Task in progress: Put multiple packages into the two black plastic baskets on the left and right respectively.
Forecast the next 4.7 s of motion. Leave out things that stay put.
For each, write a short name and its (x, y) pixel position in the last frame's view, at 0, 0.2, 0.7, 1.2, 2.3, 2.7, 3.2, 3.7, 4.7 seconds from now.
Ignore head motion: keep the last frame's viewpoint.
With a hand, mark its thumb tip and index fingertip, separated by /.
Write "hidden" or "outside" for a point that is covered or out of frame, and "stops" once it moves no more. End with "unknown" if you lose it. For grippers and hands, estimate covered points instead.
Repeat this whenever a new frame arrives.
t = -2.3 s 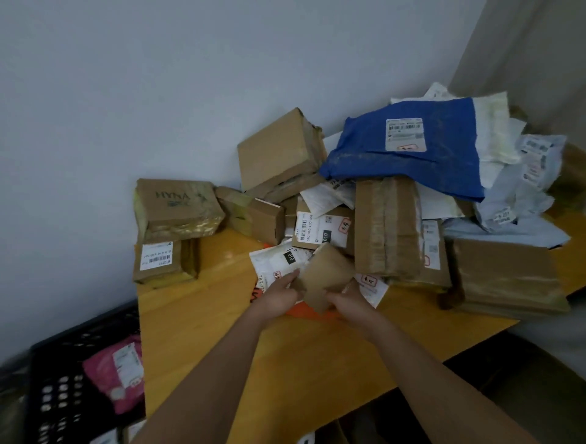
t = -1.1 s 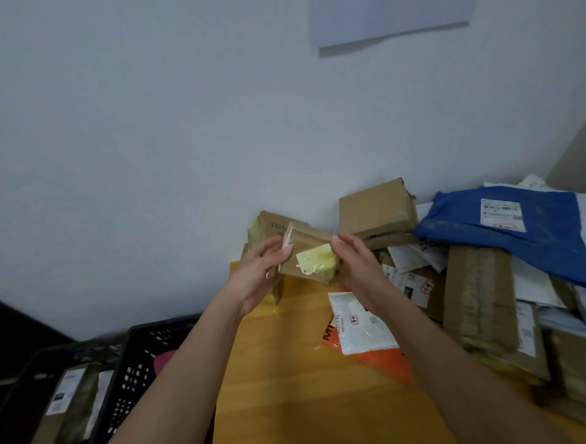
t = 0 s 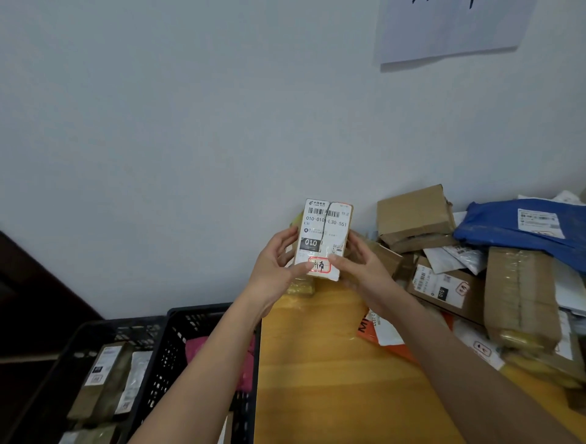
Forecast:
small taped cardboard box with white label: (323, 238) (318, 251) (330, 312) (273, 419) outside outside (60, 442) outside outside
left hand: (312, 267)/(299, 230) (307, 277)/(298, 241) (321, 325)/(305, 281) (265, 430)/(251, 386) outside outside (48, 440)/(64, 427) outside outside/(35, 443)
right hand: (327, 259)/(339, 228) (328, 266)/(325, 244) (351, 323)/(331, 294) (290, 409)/(280, 392) outside outside/(41, 420) outside/(92, 415) outside/(66, 434) outside/(74, 430)

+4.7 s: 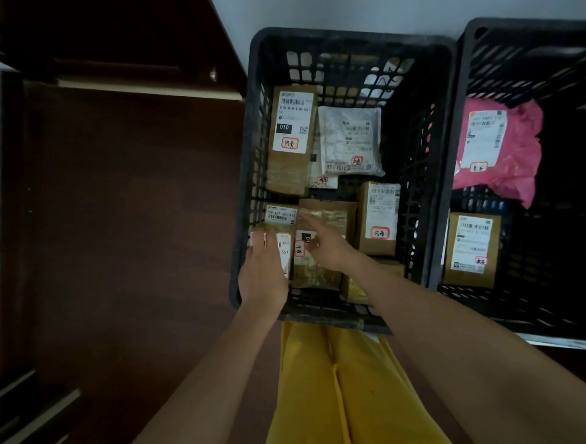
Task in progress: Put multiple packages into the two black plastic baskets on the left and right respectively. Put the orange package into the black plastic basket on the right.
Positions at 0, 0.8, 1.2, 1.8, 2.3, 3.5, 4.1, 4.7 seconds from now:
small taped cardboard box with white label: (273, 252) (274, 258) (280, 263) stops
left hand: (276, 271)/(272, 228) (276, 255)/(280, 214) (283, 261)/(289, 208) outside unknown
right hand: (309, 248)/(300, 212) (321, 248)/(320, 212) (352, 278)/(351, 224) outside unknown

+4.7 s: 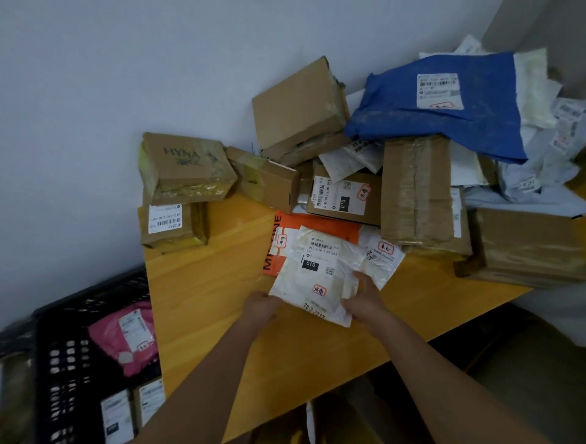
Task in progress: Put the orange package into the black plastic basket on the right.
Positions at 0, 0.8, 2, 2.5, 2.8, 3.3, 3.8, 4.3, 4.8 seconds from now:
white padded mailer: (318, 275) (228, 320) outside outside outside (41, 378) (26, 383) (33, 389) (33, 389)
left hand: (280, 300)/(279, 303) (187, 354)/(181, 348) outside outside outside (18, 405)/(27, 382) (15, 423)/(16, 395) outside outside/(81, 432)
right hand: (344, 304)/(352, 272) (277, 324)/(261, 319) outside outside outside (49, 389)/(63, 366) (34, 410)/(35, 376) outside outside

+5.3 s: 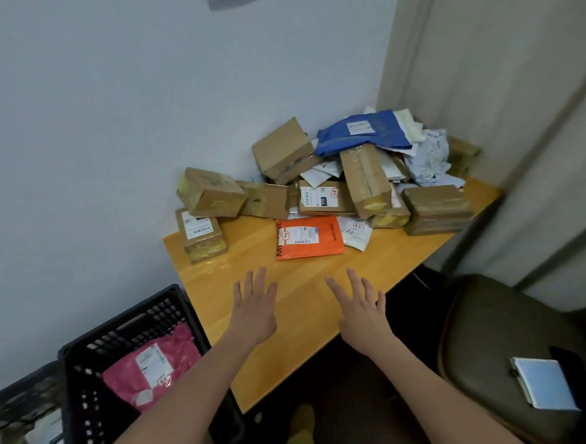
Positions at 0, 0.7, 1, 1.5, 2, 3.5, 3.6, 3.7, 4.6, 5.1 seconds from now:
orange MISTINE mailer: (309, 237) (309, 237) (305, 242) (295, 260) (283, 254) (221, 235) (211, 246) (200, 258) outside outside
left hand: (264, 309)/(273, 279) (279, 277)/(286, 252) (282, 281)/(287, 264) (277, 278)/(269, 260) (277, 282)/(270, 280) (212, 273)/(214, 273) (202, 288)/(204, 286) (190, 303)/(191, 302) outside outside
right hand: (348, 316)/(330, 271) (329, 265)/(316, 237) (326, 269)/(313, 246) (331, 264)/(327, 257) (324, 275)/(322, 257) (275, 249)/(283, 240) (267, 257)/(274, 247) (259, 267)/(265, 256) outside outside

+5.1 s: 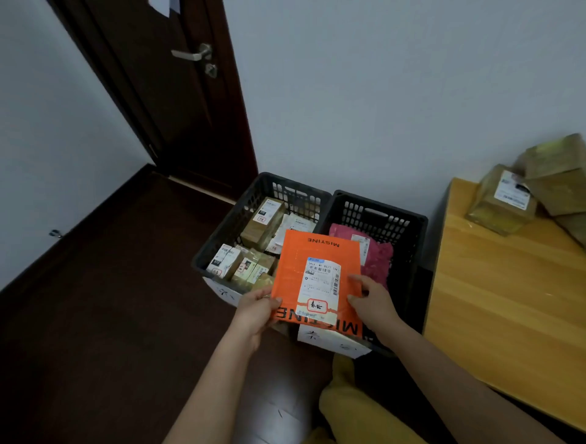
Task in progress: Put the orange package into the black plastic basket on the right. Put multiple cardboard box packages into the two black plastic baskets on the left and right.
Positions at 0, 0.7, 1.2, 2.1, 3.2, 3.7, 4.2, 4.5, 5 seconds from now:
orange MISTINE mailer: (319, 282) (370, 247) (351, 241) (342, 256) (348, 252) stops
left hand: (279, 301)/(281, 290) (339, 253)/(343, 251) (332, 259)/(330, 251) (336, 272)/(345, 245) (374, 250)/(388, 218) (457, 285)/(486, 249) outside outside outside
right hand: (350, 295)/(349, 273) (378, 262)/(379, 257) (356, 260)/(367, 246) (353, 274)/(353, 247) (374, 262)/(391, 230) (481, 294)/(523, 263) outside outside outside

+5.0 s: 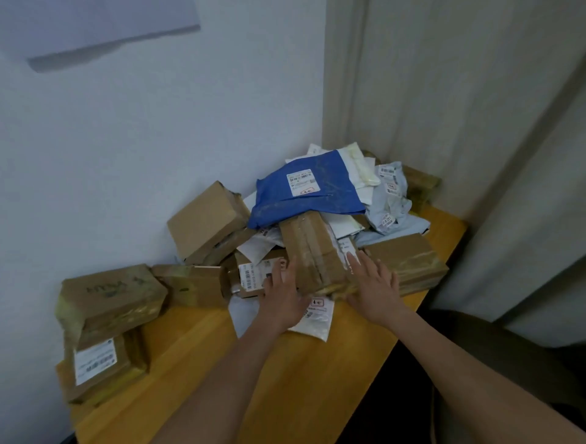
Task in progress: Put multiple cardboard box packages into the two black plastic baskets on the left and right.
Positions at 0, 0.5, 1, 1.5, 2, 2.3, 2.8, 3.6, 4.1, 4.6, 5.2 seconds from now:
long brown cardboard box with shipping label: (314, 253) (312, 265) (291, 284) (262, 289) (237, 322) (194, 382) outside outside outside outside outside
left hand: (311, 291)/(291, 254) (330, 282)/(280, 252) (290, 300)/(261, 288) (264, 323)/(235, 298) (246, 378)/(219, 340) outside/(174, 416) outside outside outside outside outside
right hand: (341, 290)/(350, 249) (340, 306)/(326, 293) (323, 291)/(323, 266) (304, 294)/(282, 261) (287, 316)/(261, 290) (239, 371)/(221, 347) outside outside outside outside outside

